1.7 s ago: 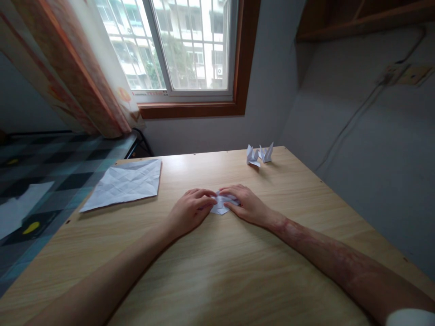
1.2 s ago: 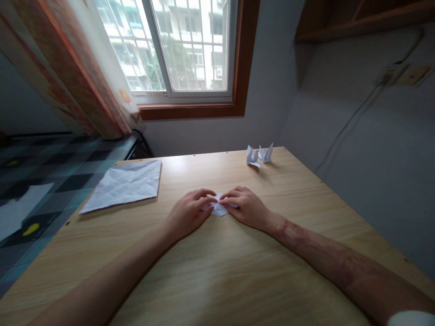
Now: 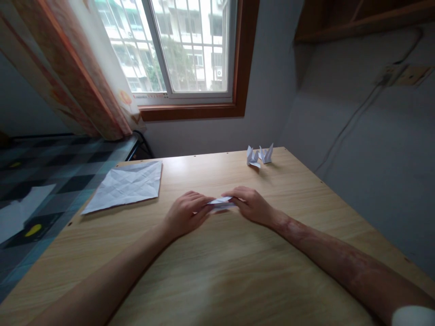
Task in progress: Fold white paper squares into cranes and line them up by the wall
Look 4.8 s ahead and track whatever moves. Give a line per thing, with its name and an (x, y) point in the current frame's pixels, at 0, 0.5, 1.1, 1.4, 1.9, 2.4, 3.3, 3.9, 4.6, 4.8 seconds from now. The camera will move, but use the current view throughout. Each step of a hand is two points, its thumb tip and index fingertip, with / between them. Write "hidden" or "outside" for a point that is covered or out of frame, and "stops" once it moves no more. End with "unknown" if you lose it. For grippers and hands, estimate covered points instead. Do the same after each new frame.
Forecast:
left hand: (211, 206)/(216, 203) (214, 208)/(215, 200) (218, 213)/(220, 214) (216, 209)/(218, 213) (211, 210)/(219, 200) (212, 209)/(218, 208) (215, 206)/(218, 207) (215, 208)/(215, 209) (214, 205)/(214, 203) (213, 206)/(214, 204)
right hand: (230, 200)/(222, 199) (227, 199)/(229, 203) (229, 204)/(224, 205) (225, 212)/(225, 209) (226, 208)/(222, 194) (225, 209)/(222, 209) (225, 200)/(224, 203) (223, 207)/(224, 209) (227, 207)/(228, 209) (228, 205)/(226, 207)

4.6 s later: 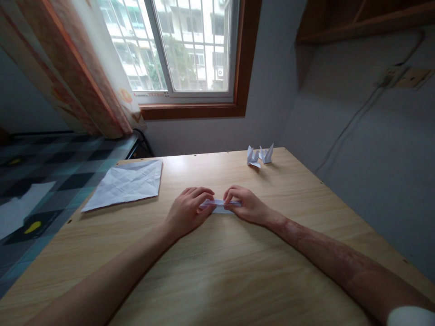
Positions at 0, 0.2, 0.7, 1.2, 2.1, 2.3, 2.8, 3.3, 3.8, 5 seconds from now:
white folded paper crane: (220, 204) (219, 204) (223, 191) (221, 201) (221, 204) (220, 203) (220, 204) (220, 203) (222, 199) (220, 203)
left hand: (213, 204)/(214, 203) (213, 205)/(213, 203) (207, 191)/(200, 183) (219, 202)/(218, 202) (220, 202)/(216, 198) (218, 200)/(212, 191) (218, 200)/(210, 190) (214, 197)/(215, 194) (217, 200)/(215, 196) (217, 199)/(211, 200)
right hand: (226, 206)/(228, 208) (227, 205)/(226, 206) (225, 193)/(226, 182) (222, 202)/(226, 195) (223, 199)/(227, 196) (223, 198)/(227, 189) (223, 199)/(225, 183) (225, 204)/(222, 193) (230, 202)/(223, 195) (223, 198)/(226, 193)

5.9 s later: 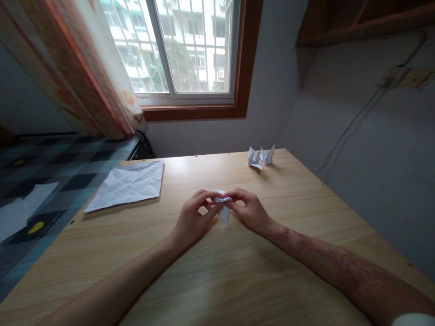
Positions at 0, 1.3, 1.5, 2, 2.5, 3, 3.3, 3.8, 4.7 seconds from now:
left hand: (222, 206)/(222, 198) (217, 197)/(216, 190) (215, 194)/(214, 191) (220, 201)/(219, 209) (218, 200)/(218, 211) (220, 203)/(215, 216) (221, 204)/(216, 217) (220, 202)/(216, 214) (223, 206)/(220, 214)
right hand: (223, 202)/(221, 199) (222, 209)/(221, 201) (225, 211)/(220, 200) (224, 199)/(227, 202) (228, 199)/(227, 185) (230, 196)/(230, 192) (230, 198)/(233, 196) (230, 195)/(233, 196) (230, 197)/(230, 190)

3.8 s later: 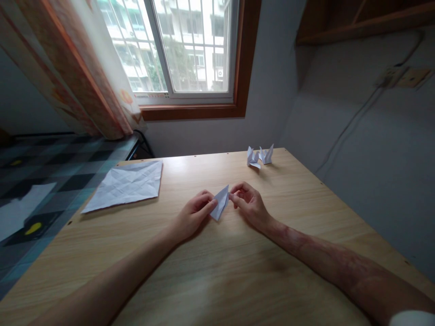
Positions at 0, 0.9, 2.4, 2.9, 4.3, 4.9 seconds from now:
left hand: (218, 201)/(215, 214) (222, 206)/(219, 213) (216, 204)/(211, 208) (210, 194)/(208, 204) (214, 195)/(215, 204) (220, 204)/(219, 206)
right hand: (229, 195)/(232, 195) (228, 197)/(229, 190) (228, 194)/(229, 203) (231, 190)/(232, 198) (221, 205)/(219, 200) (222, 201)/(224, 196)

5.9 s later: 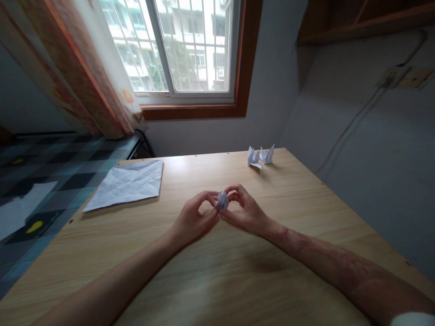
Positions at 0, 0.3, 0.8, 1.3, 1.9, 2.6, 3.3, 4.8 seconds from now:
left hand: (222, 209)/(217, 210) (219, 205)/(215, 205) (226, 213)/(224, 211) (221, 206)/(219, 200) (219, 203)/(220, 199) (220, 205)/(215, 198) (220, 206)/(218, 191) (220, 209)/(214, 216)
right hand: (219, 212)/(224, 195) (223, 205)/(225, 195) (226, 201)/(228, 185) (220, 209)/(218, 207) (223, 206)/(219, 203) (223, 205)/(224, 188) (220, 206)/(220, 200) (233, 194)/(235, 192)

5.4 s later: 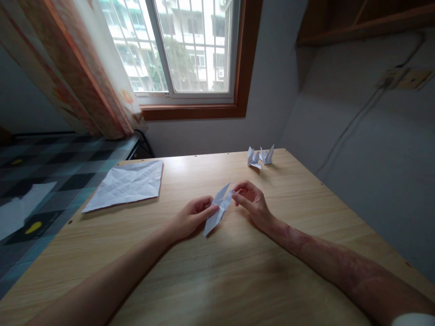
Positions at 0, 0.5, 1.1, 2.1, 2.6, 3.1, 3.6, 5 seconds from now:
white folded paper crane: (219, 208) (222, 212) (219, 203) (215, 197) (217, 202) (220, 205) (217, 195) (214, 196)
left hand: (220, 208)/(213, 215) (223, 213)/(216, 220) (219, 203)/(219, 210) (210, 195)/(214, 204) (214, 199)/(215, 199) (215, 202)/(221, 197) (213, 195)/(214, 191) (207, 189)/(203, 185)
right hand: (232, 195)/(236, 194) (233, 193)/(237, 191) (236, 189)/(233, 189) (217, 209)/(216, 213) (227, 199)/(221, 192) (225, 201)/(222, 198) (218, 208)/(224, 199) (221, 203)/(229, 213)

